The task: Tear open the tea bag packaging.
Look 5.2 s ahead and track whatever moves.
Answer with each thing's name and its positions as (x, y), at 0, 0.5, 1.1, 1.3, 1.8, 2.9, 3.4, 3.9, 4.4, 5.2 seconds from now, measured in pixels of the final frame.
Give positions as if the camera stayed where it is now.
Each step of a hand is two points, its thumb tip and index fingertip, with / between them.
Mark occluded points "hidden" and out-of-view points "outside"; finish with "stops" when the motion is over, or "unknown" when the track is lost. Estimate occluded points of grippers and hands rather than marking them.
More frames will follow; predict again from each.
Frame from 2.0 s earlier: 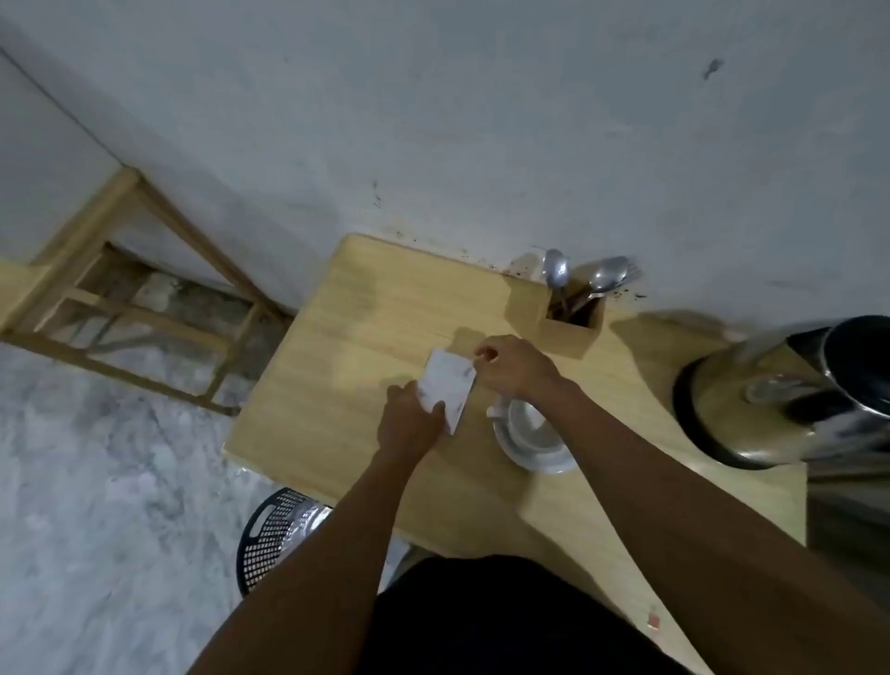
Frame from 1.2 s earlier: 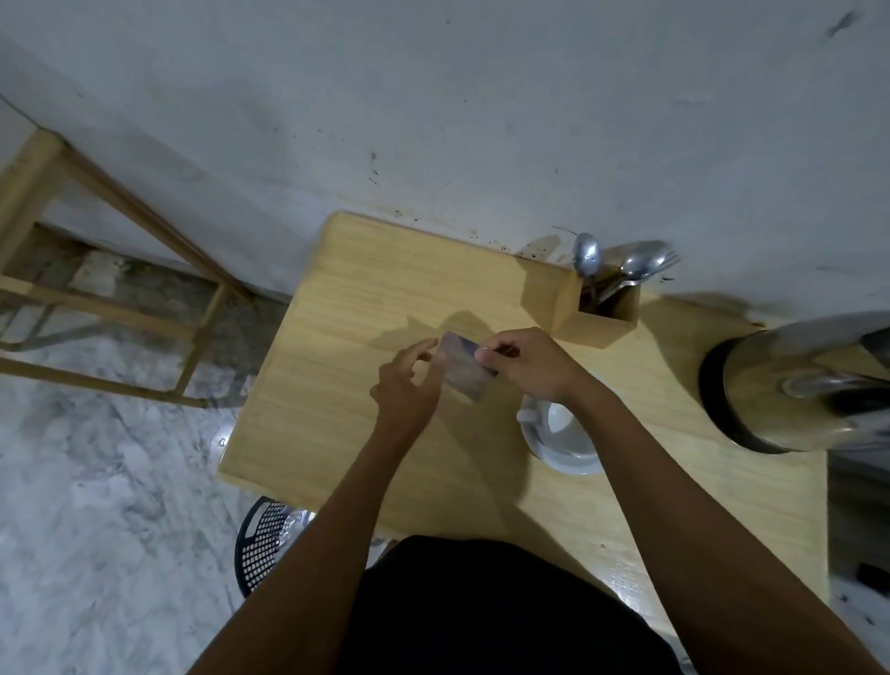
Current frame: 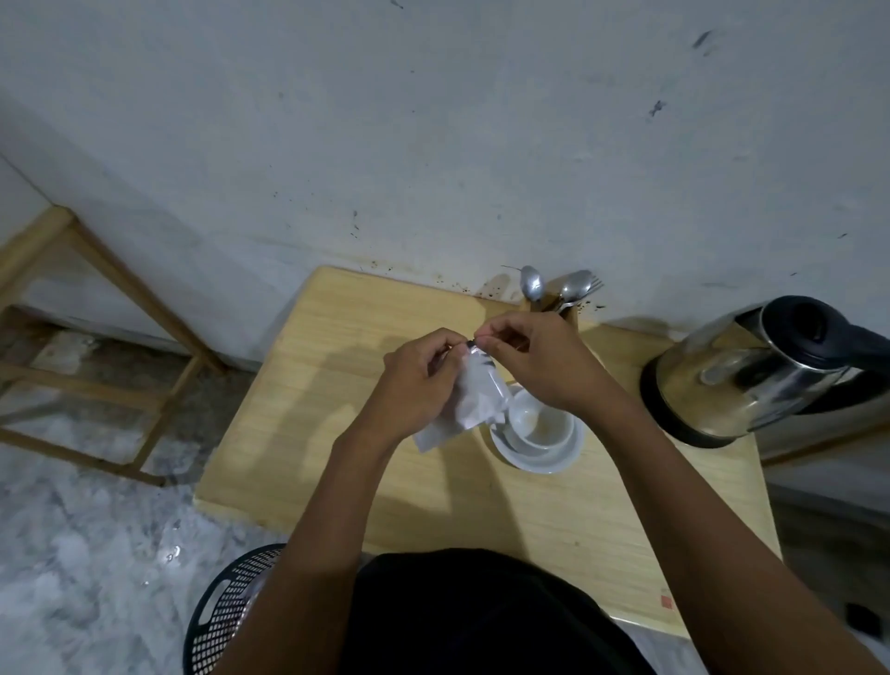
silver foil tea sachet: (464, 399) (476, 391) (471, 390) (470, 391) (476, 400) (473, 397) (465, 399) (463, 398) (477, 391) (467, 378)
left hand: (462, 346)/(471, 360) (475, 336)/(484, 351) (472, 336)/(485, 348) (468, 341)/(478, 357) (474, 341)/(493, 357) (480, 336)/(474, 371) (477, 355)/(491, 361) (463, 353)/(460, 382) (479, 343)/(487, 367) (455, 334)/(460, 358)
right hand: (480, 341)/(475, 341) (484, 340)/(484, 344) (486, 335)/(483, 340) (484, 335)/(481, 341) (499, 348)/(499, 358) (494, 344)/(494, 346) (483, 358)/(481, 359) (484, 358)/(486, 358) (506, 347)/(501, 347) (519, 372)/(515, 371)

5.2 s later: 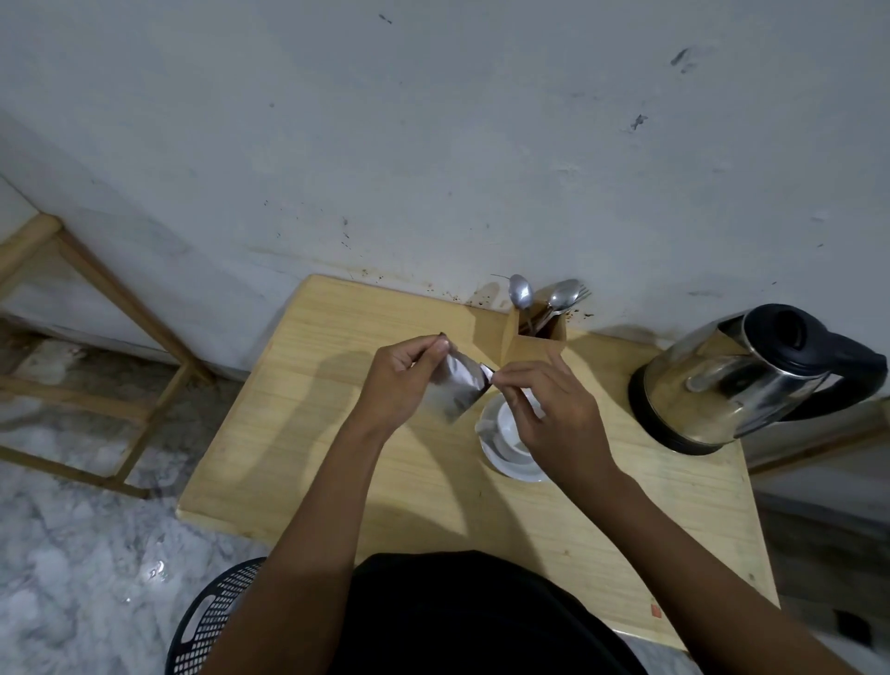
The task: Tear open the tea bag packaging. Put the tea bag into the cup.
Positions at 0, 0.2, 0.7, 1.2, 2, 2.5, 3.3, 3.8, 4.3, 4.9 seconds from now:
silver foil tea sachet: (455, 384) (442, 382) (427, 383) (413, 389) (485, 398) (585, 435) (554, 417) (548, 396) (549, 398) (546, 403)
thin silver foil strip: hidden (487, 376) (525, 371) (465, 389) hidden hidden (462, 384) hidden hidden hidden
left hand: (443, 341)/(449, 365) (427, 338)/(440, 359) (413, 334)/(428, 349) (397, 347)/(410, 350) (466, 370)/(475, 378) (520, 391)/(521, 392) (494, 428)/(495, 416) (514, 402)/(515, 403) (515, 403)/(514, 401) (510, 402)/(507, 402)
right hand: (506, 378)/(502, 377) (513, 385)/(506, 381) (541, 358)/(535, 359) (469, 371)/(460, 381) (506, 395)/(498, 398) (591, 459)/(590, 447) (585, 410)/(561, 387) (570, 399)/(565, 366) (578, 395)/(577, 397) (579, 409)/(573, 403)

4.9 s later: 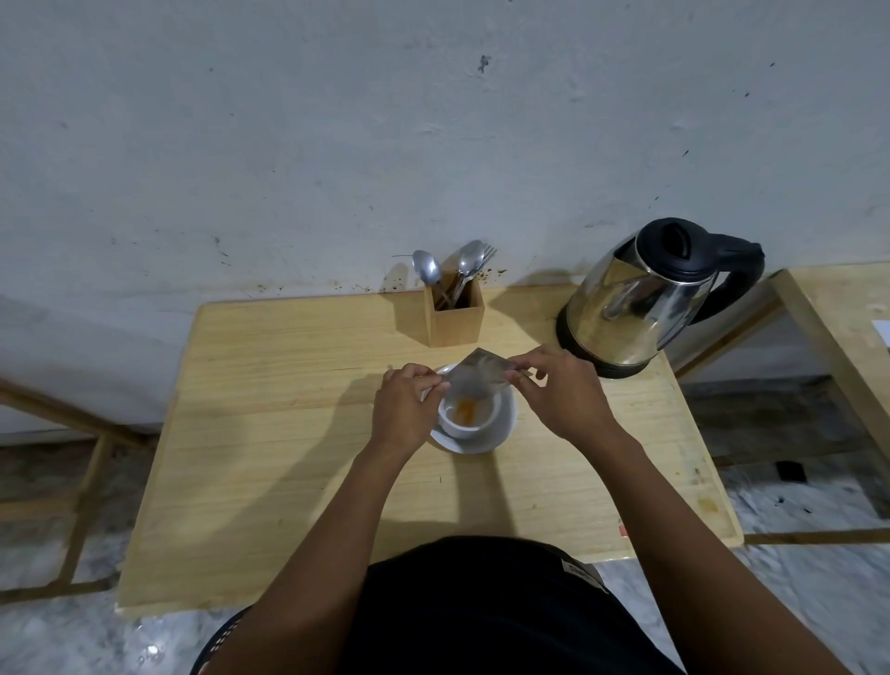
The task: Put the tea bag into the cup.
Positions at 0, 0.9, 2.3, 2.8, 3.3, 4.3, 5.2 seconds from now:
silver foil tea sachet: (477, 374) (476, 369) (478, 369) (470, 367) (473, 364) (485, 373) (512, 357)
left hand: (444, 383)/(442, 382) (443, 381)/(441, 377) (456, 374)/(453, 376) (457, 375)/(452, 380) (453, 370)/(448, 375) (461, 381)/(453, 384) (437, 354)/(435, 364)
right hand: (508, 371)/(502, 367) (504, 356)/(503, 355) (499, 369)/(501, 347) (497, 369)/(493, 366) (504, 359)/(502, 360) (507, 386)/(510, 396) (534, 382)/(538, 392)

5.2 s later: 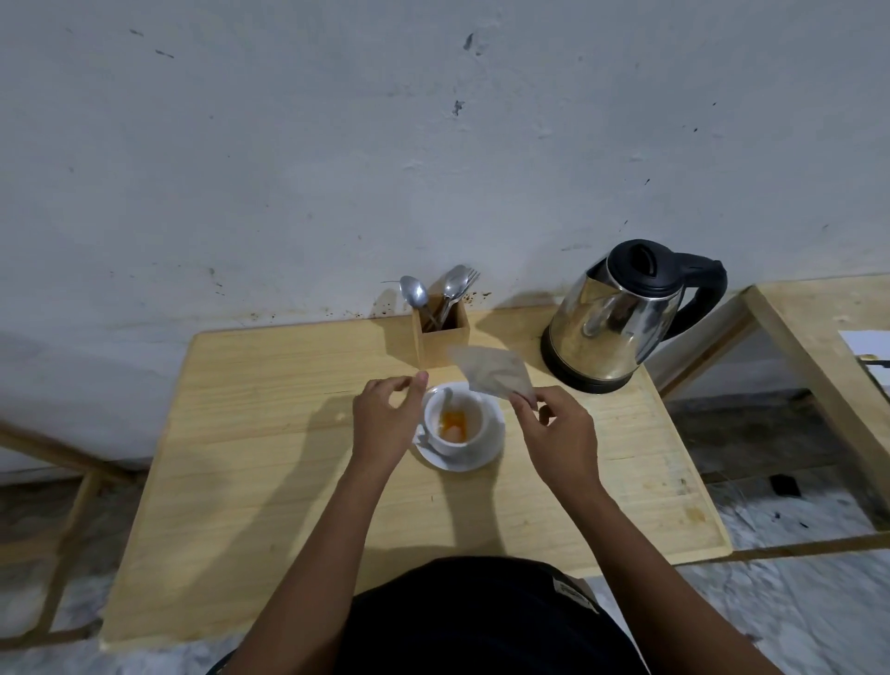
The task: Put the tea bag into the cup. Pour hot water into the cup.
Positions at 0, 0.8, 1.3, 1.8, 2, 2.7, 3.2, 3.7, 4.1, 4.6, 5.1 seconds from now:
silver foil tea sachet: (495, 373) (431, 423) (360, 430) (366, 437) stops
steel electric kettle with black handle: (616, 316) (616, 316) (616, 316) (616, 316) (616, 316) (616, 316) (609, 319) (602, 320) (601, 320) (608, 300) (583, 349)
left hand: (423, 372)/(422, 383) (414, 408)/(422, 416) (345, 422)/(331, 442) (381, 454)/(372, 446) (381, 442)/(374, 437) (425, 422)/(425, 434) (423, 423)/(431, 439) (424, 420)/(431, 433) stops
right hand: (517, 396)/(521, 405) (446, 396)/(443, 415) (464, 396)/(469, 385) (455, 426)/(471, 395) (467, 421)/(480, 394) (658, 354)/(651, 343) (698, 262)/(692, 255) (687, 243)/(704, 290) (687, 251)/(711, 292) (699, 221)/(733, 258) (574, 259)/(626, 277)

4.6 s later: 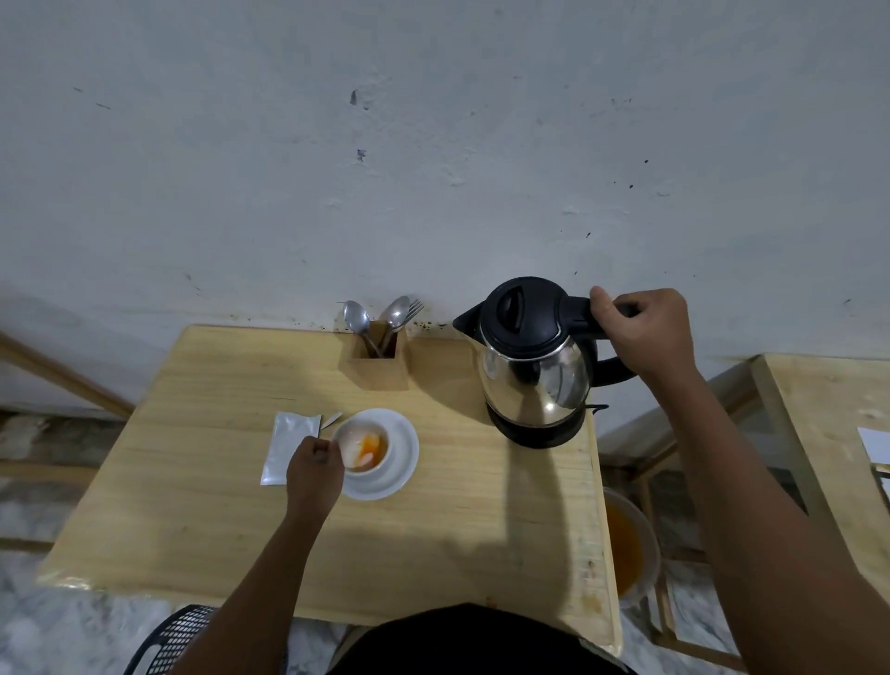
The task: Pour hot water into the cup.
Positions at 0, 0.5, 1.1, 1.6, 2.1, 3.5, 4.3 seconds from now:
steel electric kettle with black handle: (533, 355) (479, 405) (457, 423) (461, 412) (462, 411) (476, 407) (482, 420)
right hand: (594, 292)/(632, 338) (428, 321)/(496, 344) (357, 386)/(387, 368) (349, 381)/(384, 359) (344, 384)/(381, 363) (351, 375)/(395, 355) (457, 324)/(503, 375)

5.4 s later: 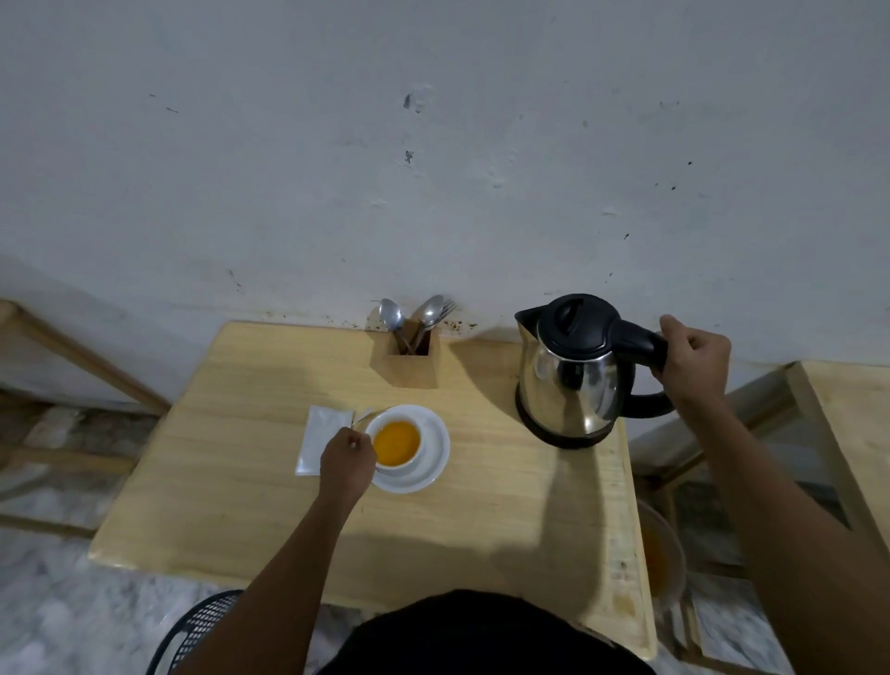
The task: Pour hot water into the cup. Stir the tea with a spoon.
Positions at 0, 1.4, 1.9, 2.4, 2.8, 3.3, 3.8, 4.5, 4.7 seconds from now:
steel electric kettle with black handle: (574, 370) (597, 370) stops
metal spoon: (394, 322) (394, 322) (394, 322) (404, 310) (421, 368) (423, 447) (403, 455) (388, 440) (400, 430)
right hand: (663, 318)/(657, 361) (468, 343)/(463, 338) (405, 339)/(417, 347) (405, 322)/(414, 331) (413, 381)/(417, 386) (436, 468)/(441, 464) (424, 460)/(421, 445) (397, 436)/(407, 423) (416, 422)/(420, 416)

